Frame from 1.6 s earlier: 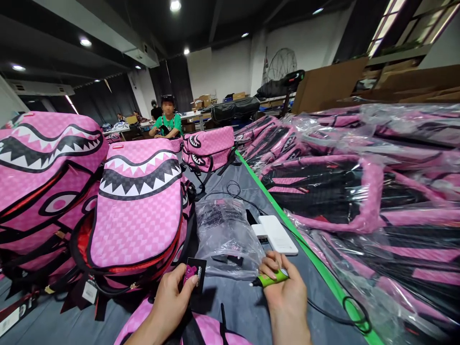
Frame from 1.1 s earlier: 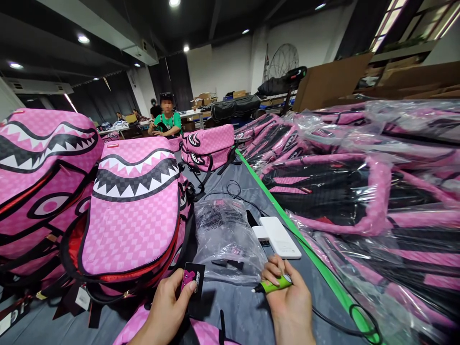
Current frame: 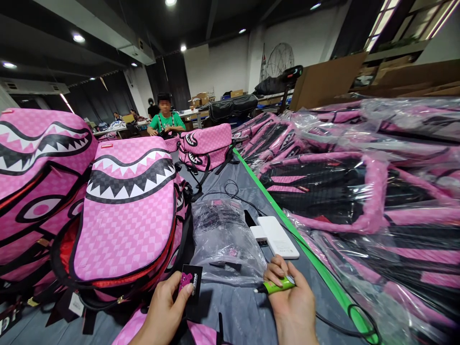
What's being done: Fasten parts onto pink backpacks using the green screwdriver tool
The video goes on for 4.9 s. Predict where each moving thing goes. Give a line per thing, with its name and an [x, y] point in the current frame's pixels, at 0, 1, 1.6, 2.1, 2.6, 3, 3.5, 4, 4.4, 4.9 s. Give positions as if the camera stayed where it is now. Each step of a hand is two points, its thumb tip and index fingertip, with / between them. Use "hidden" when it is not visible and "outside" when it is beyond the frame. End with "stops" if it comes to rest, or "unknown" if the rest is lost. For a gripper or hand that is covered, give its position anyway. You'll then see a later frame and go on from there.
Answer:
green screwdriver tool: [277, 285] [262, 304] outside outside outside outside outside outside outside outside
small black and pink tag: [190, 280] [182, 284] outside outside outside outside outside hidden hidden hidden
pink shark-mouth backpack: [184, 336] [184, 336] [184, 336] outside outside outside outside outside outside outside
left hand: [191, 283]/[182, 297] [181, 283]/[174, 297] outside outside outside outside outside outside outside outside
right hand: [284, 260]/[283, 261] [271, 264]/[260, 252] outside outside outside outside outside outside outside outside

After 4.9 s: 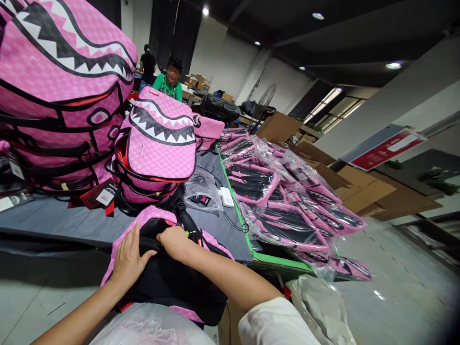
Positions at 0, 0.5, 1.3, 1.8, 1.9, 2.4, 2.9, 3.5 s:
green screwdriver tool: [162, 242] [160, 243] [154, 244] [151, 245] [151, 244] [144, 238] [142, 243] hidden
left hand: [153, 246]/[138, 222] [152, 249]/[137, 223] [146, 253]/[134, 227] [143, 252]/[132, 226] [143, 253]/[132, 227] [141, 251]/[131, 229] stops
right hand: [163, 241]/[160, 242] [163, 244]/[161, 245] [161, 242]/[152, 239] [147, 245]/[138, 244] [148, 245]/[137, 244] [142, 241]/[142, 240] [142, 245]/[144, 244] [144, 246]/[141, 240]

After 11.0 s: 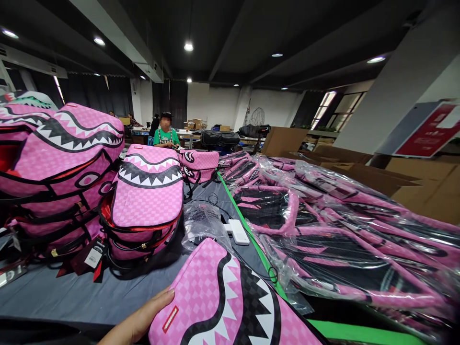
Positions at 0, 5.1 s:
pink shark-mouth backpack: [230, 305] [214, 192]
pink shark-mouth backpack: [146, 192] outside
left hand: [175, 290]/[188, 289] outside

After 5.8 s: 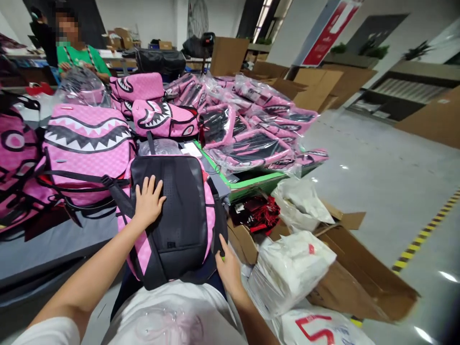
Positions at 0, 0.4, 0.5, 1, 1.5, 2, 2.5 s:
green screwdriver tool: [222, 257] [220, 248] [221, 249] [183, 222] [184, 223] [211, 182] hidden
pink shark-mouth backpack: [171, 218] [178, 223] [176, 225] [116, 240] [103, 237] [105, 232] [124, 197]
left hand: [166, 197]/[163, 183] [168, 163]/[158, 158] [167, 164]/[155, 163] [75, 203]/[62, 192] [149, 205]/[141, 204] [149, 200]/[140, 203] [152, 193]/[151, 193]
right hand: [224, 254]/[225, 237] [218, 223]/[213, 222] [217, 224]/[212, 223] [175, 221]/[173, 214] [174, 223]/[175, 216] [204, 182]/[206, 179] [195, 162]/[199, 155]

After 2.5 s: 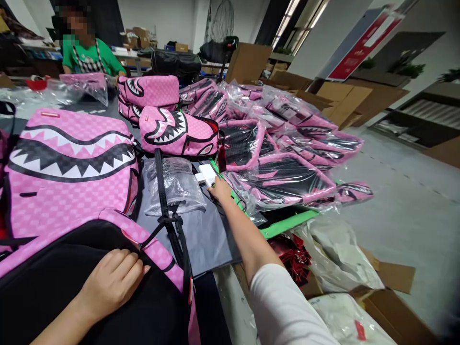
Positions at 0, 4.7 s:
pink shark-mouth backpack: [93, 283] [88, 263]

